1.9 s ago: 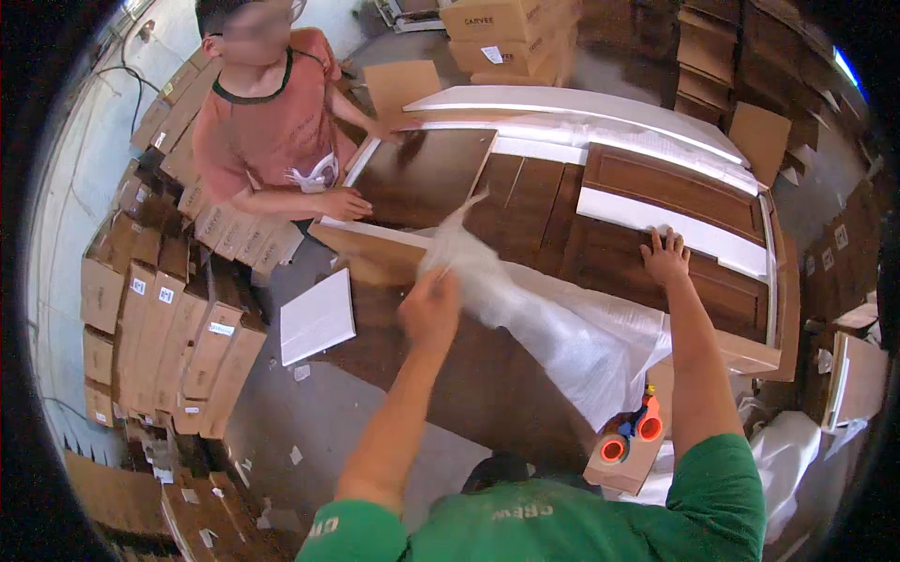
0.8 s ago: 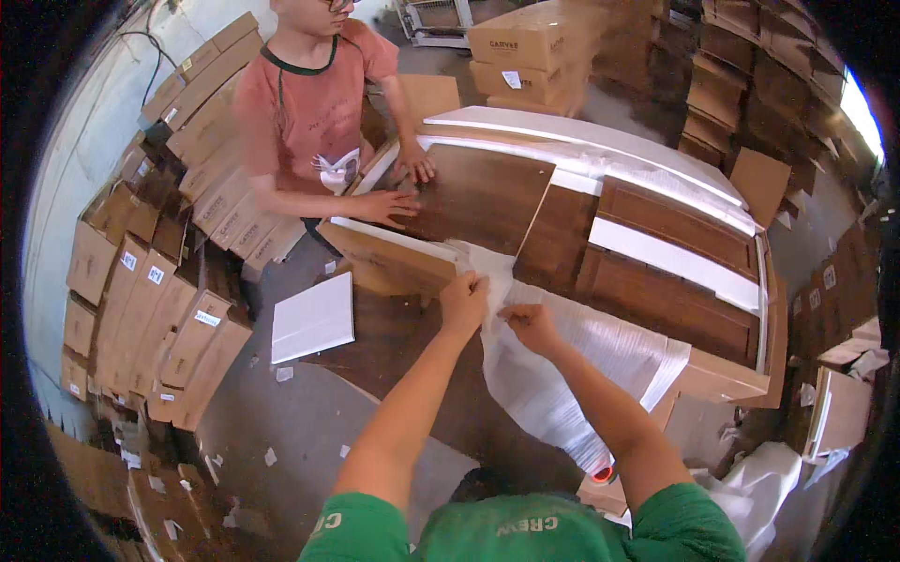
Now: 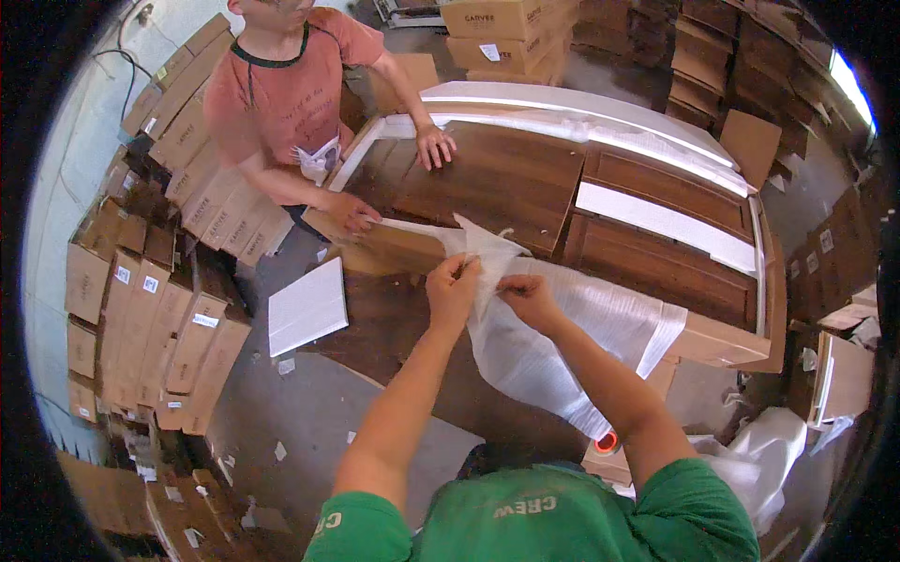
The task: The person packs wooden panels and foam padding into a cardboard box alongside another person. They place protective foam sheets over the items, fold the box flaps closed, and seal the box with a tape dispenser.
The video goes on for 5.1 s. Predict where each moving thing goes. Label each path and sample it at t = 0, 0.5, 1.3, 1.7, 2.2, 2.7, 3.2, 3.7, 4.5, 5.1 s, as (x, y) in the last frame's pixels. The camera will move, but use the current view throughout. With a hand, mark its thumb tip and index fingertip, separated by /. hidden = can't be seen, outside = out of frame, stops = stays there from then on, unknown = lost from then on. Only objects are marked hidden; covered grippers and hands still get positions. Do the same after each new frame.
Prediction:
translucent white foam sheet: (570, 337) (550, 340) (502, 352) (517, 337) (520, 332) (520, 330) (504, 323) (519, 333) (528, 333) (528, 333)
stack of dark wooden panels: (485, 400) (485, 400) (485, 400) (485, 400) (485, 400) (485, 400) (485, 400) (485, 400) (485, 400) (499, 415)
left hand: (478, 263)/(478, 264) (422, 296)/(423, 293) (357, 402)/(362, 401) (401, 362)/(388, 354) (415, 310)/(413, 308) (381, 219)/(377, 219) (353, 232)/(345, 232) (477, 243)/(478, 228) (441, 286)/(438, 277) (451, 411)/(441, 416)
right hand: (501, 295)/(497, 293) (479, 329)/(470, 323) (568, 367)/(569, 341) (561, 308)/(559, 304) (551, 262)/(555, 254) (546, 270)/(550, 263) (556, 267)/(566, 262) (538, 267)/(550, 255) (614, 462)/(617, 465) (596, 424)/(602, 416)

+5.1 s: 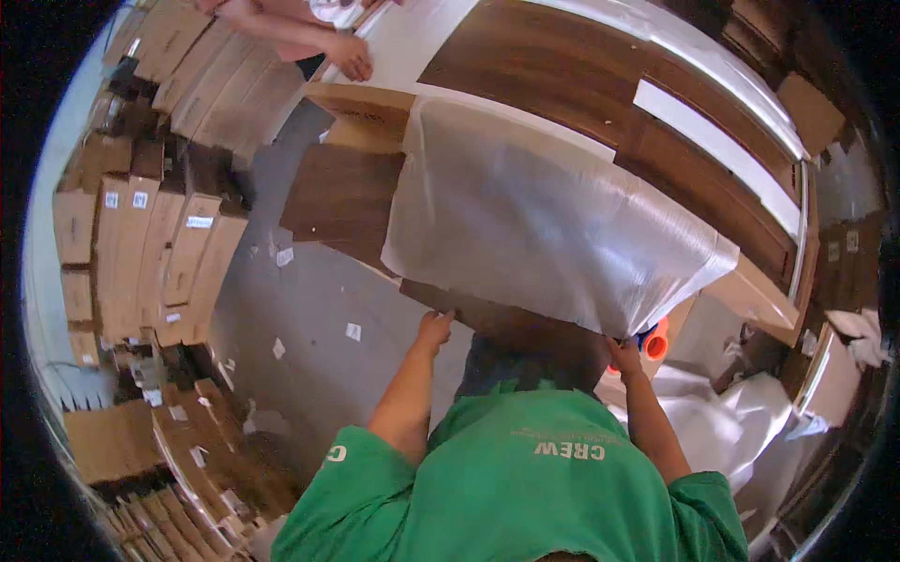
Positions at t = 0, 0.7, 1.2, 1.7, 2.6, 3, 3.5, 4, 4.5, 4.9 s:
translucent white foam sheet: (541, 225) (552, 222) (591, 56) (565, 95) stops
stack of dark wooden panels: (513, 323) (508, 324) (508, 324) (502, 264) (526, 293) (522, 289) (525, 294) (533, 306) stops
left hand: (453, 310)/(441, 315) (422, 218)/(399, 204) outside (375, 317)/(387, 312) (444, 339)/(441, 329) (410, 266)/(397, 271) (424, 267)/(404, 264) (442, 288)/(428, 298) (429, 276)/(422, 282) (422, 272)/(415, 278)
right hand: (607, 338)/(614, 330) (653, 322)/(650, 323) (809, 145)/(791, 130) (630, 320)/(626, 318) (623, 336)/(622, 339) (632, 338)/(633, 341) (621, 335)/(620, 333) (638, 335)/(636, 340) (615, 337)/(617, 339) (616, 344)/(619, 345)

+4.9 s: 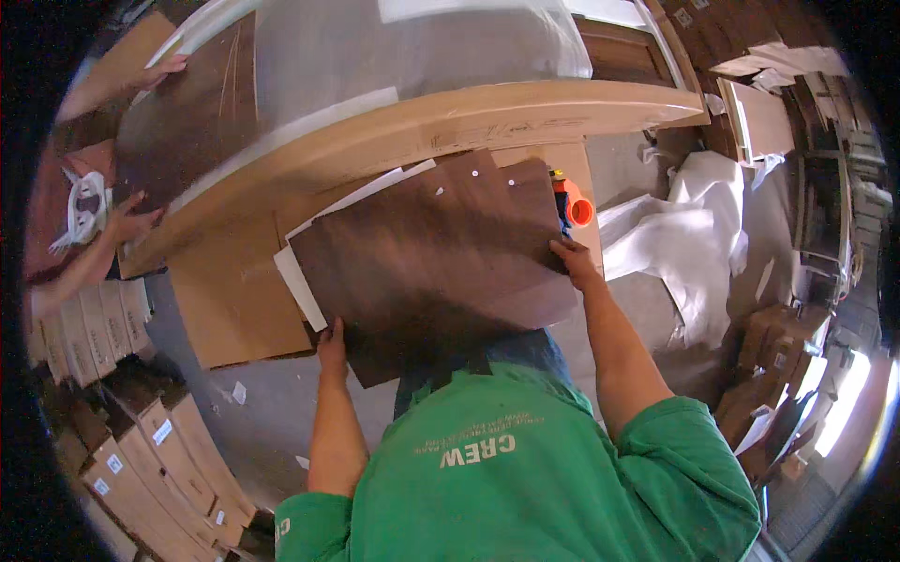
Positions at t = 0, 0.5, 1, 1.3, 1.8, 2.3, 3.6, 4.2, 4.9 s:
stack of dark wooden panels: (443, 267) (428, 271) (426, 277) (416, 277) (418, 279) (402, 260) outside outside (820, 400)
left hand: (337, 318)/(338, 324) (336, 327)/(332, 328) (350, 329)/(341, 326) (348, 339)/(335, 337) (348, 342)/(338, 338) (319, 378)/(312, 370) (399, 22)/(385, 14) (399, 24)/(365, 23) (449, 348)/(445, 340)
right hand: (550, 243)/(554, 240) (541, 248)/(543, 248) (562, 265)/(562, 254) (563, 241)/(553, 246) (548, 238)/(552, 242) (558, 213)/(563, 213) (620, 32)/(633, 24) (621, 39)/(634, 29) (601, 412)/(598, 414)

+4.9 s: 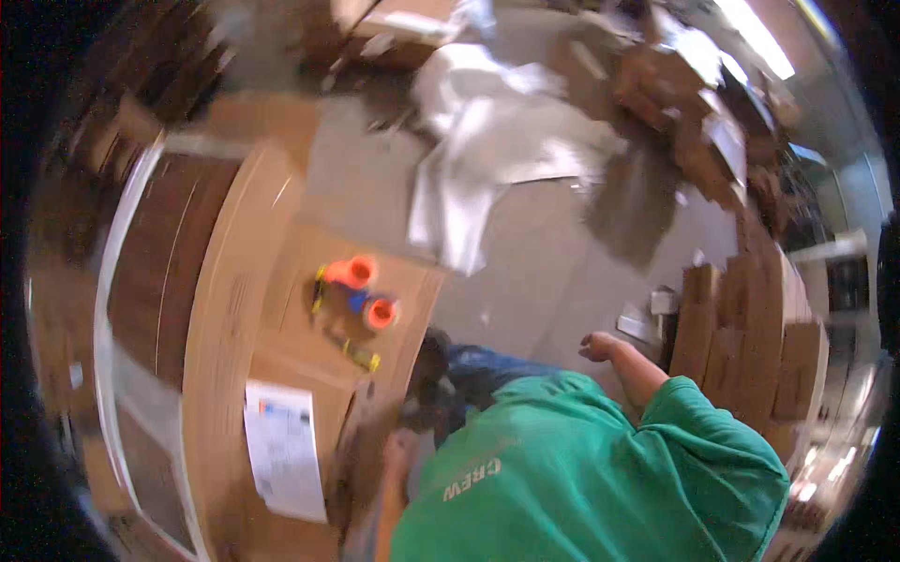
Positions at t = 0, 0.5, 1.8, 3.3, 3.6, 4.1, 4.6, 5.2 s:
single dark wooden panel: hidden (756, 169) (756, 169) (691, 9) (594, 124) (494, 258) (331, 342) (104, 383)
left hand: (410, 438)/(406, 435) (485, 296)/(481, 296) (653, 140)/(644, 138) (642, 262)/(637, 267) (623, 252)/(610, 240) (597, 302)/(564, 309) (461, 366)/(433, 351) (460, 494)/(460, 488)
right hand: (582, 349)/(585, 350) (641, 305)/(640, 303) (754, 193)/(759, 204) (710, 76)/(704, 68) (669, 91)/(662, 91) (542, 132)/(532, 146) (503, 290)/(475, 322) (128, 325)/(132, 319)

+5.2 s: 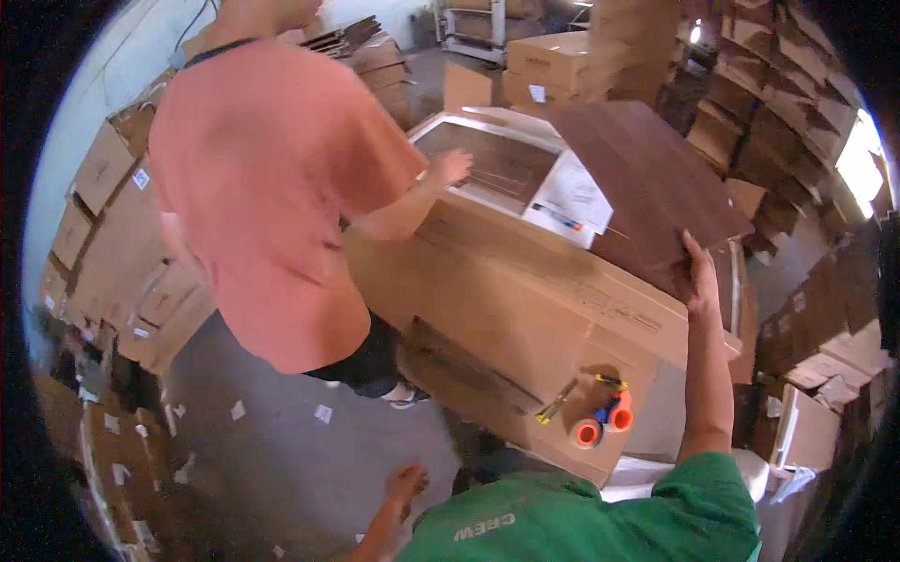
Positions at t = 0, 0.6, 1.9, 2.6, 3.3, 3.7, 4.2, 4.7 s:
single dark wooden panel: (650, 183) (470, 149) (509, 171) (509, 171) (509, 171) hidden hidden hidden
long Garvee cardboard box: (562, 246) (562, 246) (562, 246) (562, 246) (562, 246) (562, 246) (562, 246) (602, 257)
left hand: (420, 469)/(421, 468) (386, 526)/(387, 525) (421, 479)/(422, 472) (630, 480)/(624, 466) (683, 346)/(685, 329) (684, 349)/(689, 323) (691, 348)/(693, 326) (699, 352)/(700, 341)
right hand: (688, 232)/(680, 230) (521, 164)/(519, 170) (622, 552)/(627, 549) (686, 559)/(685, 557) (750, 430)/(747, 433) (748, 287)/(746, 280) (714, 271)/(711, 259) (751, 195)/(756, 196)

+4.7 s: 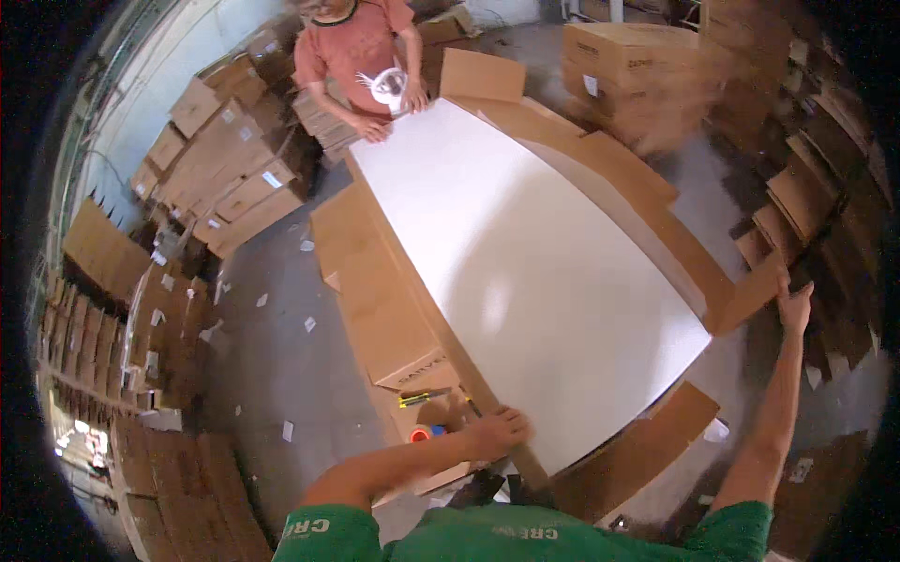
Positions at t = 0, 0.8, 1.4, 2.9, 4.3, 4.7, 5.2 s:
long Garvee cardboard box: (541, 281) (557, 268) (533, 287) (450, 315) (527, 268) (514, 268) (513, 282)
left hand: (513, 444)/(526, 434) (493, 421)/(508, 403) (503, 425)/(515, 407) (490, 387)/(510, 370) (482, 389)/(492, 366) (480, 392)/(487, 374) (495, 391)/(490, 367)
right hand: (786, 278)/(798, 285) (737, 389)/(741, 384) (769, 320)/(793, 334) unknown

